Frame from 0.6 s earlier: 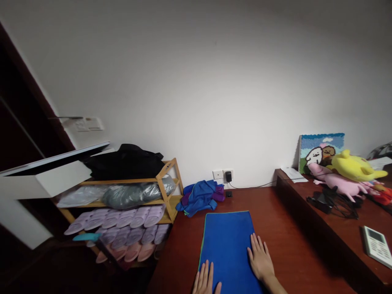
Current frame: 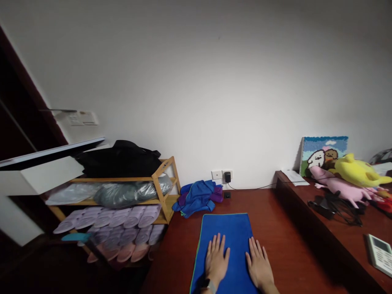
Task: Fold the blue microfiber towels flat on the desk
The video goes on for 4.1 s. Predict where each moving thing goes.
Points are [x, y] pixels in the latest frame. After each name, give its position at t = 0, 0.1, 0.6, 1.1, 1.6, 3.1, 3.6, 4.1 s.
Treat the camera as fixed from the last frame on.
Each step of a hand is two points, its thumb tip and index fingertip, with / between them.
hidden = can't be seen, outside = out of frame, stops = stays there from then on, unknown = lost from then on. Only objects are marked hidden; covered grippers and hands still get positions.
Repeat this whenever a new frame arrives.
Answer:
left hand: [228, 248]/[224, 235] [216, 247]/[210, 234] [214, 248]/[209, 235] [238, 236]/[235, 224] [216, 233]/[211, 222] [217, 220]/[213, 212] [215, 220]/[213, 212] [241, 222]/[239, 213]
right hand: [246, 252]/[249, 239] [246, 253]/[250, 239] [241, 234]/[246, 224] [242, 235]/[245, 225] [241, 226]/[245, 217] [240, 220]/[244, 211] stops

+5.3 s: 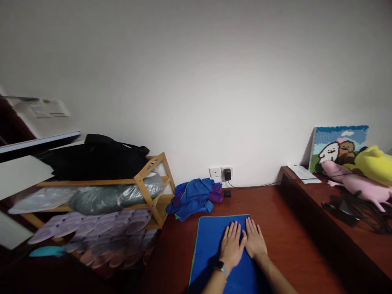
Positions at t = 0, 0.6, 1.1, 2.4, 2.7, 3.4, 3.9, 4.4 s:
left hand: [242, 238]/[240, 223] [215, 245]/[210, 231] [241, 249]/[239, 234] [246, 278]/[243, 255] [212, 285]/[205, 262] outside/[253, 269] outside/[195, 283] outside/[194, 283]
right hand: [244, 232]/[246, 221] [247, 237]/[250, 225] [248, 250]/[249, 235] [252, 271]/[253, 252] [252, 270]/[254, 251] outside/[255, 270] [255, 293]/[257, 270] [249, 269]/[252, 250]

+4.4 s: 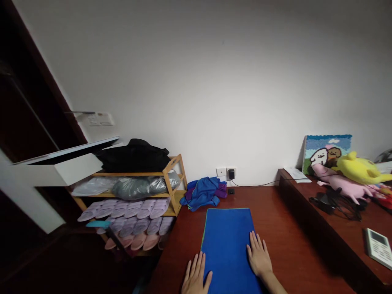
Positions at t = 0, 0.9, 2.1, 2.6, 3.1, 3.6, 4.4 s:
left hand: [209, 273]/[205, 254] [217, 244]/[212, 230] [221, 232]/[215, 221] [231, 227]/[228, 215] [220, 223]/[215, 212] [219, 223]/[214, 214] [194, 230]/[194, 220]
right hand: [247, 246]/[250, 234] [247, 241]/[250, 230] [245, 227]/[248, 218] [244, 223]/[247, 215] [244, 224]/[247, 215] [242, 215]/[245, 208] [242, 216]/[244, 208]

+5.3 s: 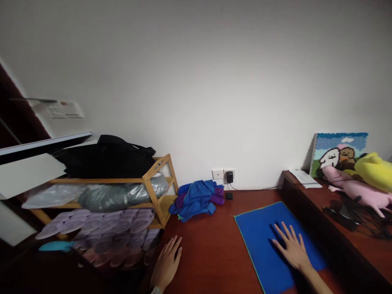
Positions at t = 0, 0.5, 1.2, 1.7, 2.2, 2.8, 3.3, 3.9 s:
folded blue microfiber towel with green trim: [274, 241] [274, 241] [268, 210] stops
blue microfiber towel with green trim: [197, 198] [197, 198] [197, 198] [197, 198] [197, 199] [191, 216] [199, 283] [218, 290]
left hand: [180, 248]/[181, 236] [180, 248]/[182, 237] [181, 249]/[182, 237] [179, 252]/[181, 240] [179, 255]/[181, 241] [170, 208]/[173, 200] [175, 231]/[183, 237] [121, 218]/[127, 220]
right hand: [274, 240]/[276, 224] [259, 221]/[264, 211] [259, 212]/[264, 204] [194, 223]/[194, 224] [183, 206]/[185, 206] [186, 178]/[185, 183] [196, 221]/[192, 216] [299, 240]/[291, 239]

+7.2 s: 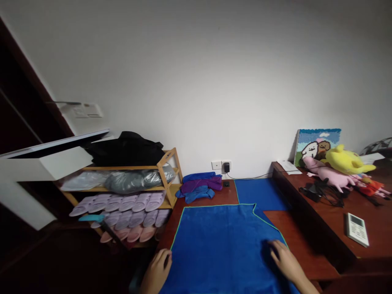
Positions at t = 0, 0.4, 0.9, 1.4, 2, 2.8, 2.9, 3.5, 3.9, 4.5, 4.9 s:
left hand: [169, 256]/[172, 255] [190, 224]/[189, 216] [195, 215]/[194, 207] [213, 212]/[212, 204] [196, 216]/[194, 207] [220, 212]/[219, 204] [205, 212]/[202, 205] [194, 214]/[192, 206] [195, 214]/[193, 205] [223, 226]/[224, 215] [196, 230]/[194, 219]
right hand: [271, 249]/[268, 244] [262, 218]/[263, 212] [255, 211]/[255, 204] [224, 210]/[226, 202] [258, 208]/[262, 201] [243, 209]/[244, 202] [243, 209]/[244, 202] [225, 213]/[226, 205] [258, 209]/[261, 202] [223, 223]/[225, 214] [262, 224]/[263, 216]

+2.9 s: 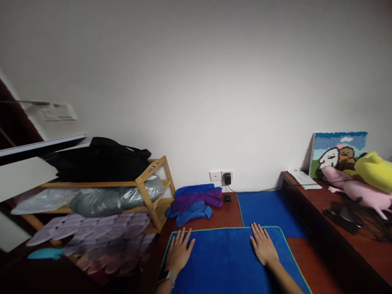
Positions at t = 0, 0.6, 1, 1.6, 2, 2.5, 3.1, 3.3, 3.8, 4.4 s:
left hand: [201, 240]/[198, 228] [187, 242]/[185, 229] [188, 241]/[186, 228] [224, 264]/[226, 246] [187, 269]/[185, 251] [222, 288]/[222, 265] outside/[181, 272] outside/[229, 280] outside outside
right hand: [249, 236]/[250, 224] [227, 243]/[228, 228] [269, 234]/[272, 223] [224, 260]/[227, 243] [277, 260]/[276, 244] [229, 285]/[230, 263] [286, 292]/[283, 266] outside/[231, 281] outside/[290, 287] outside

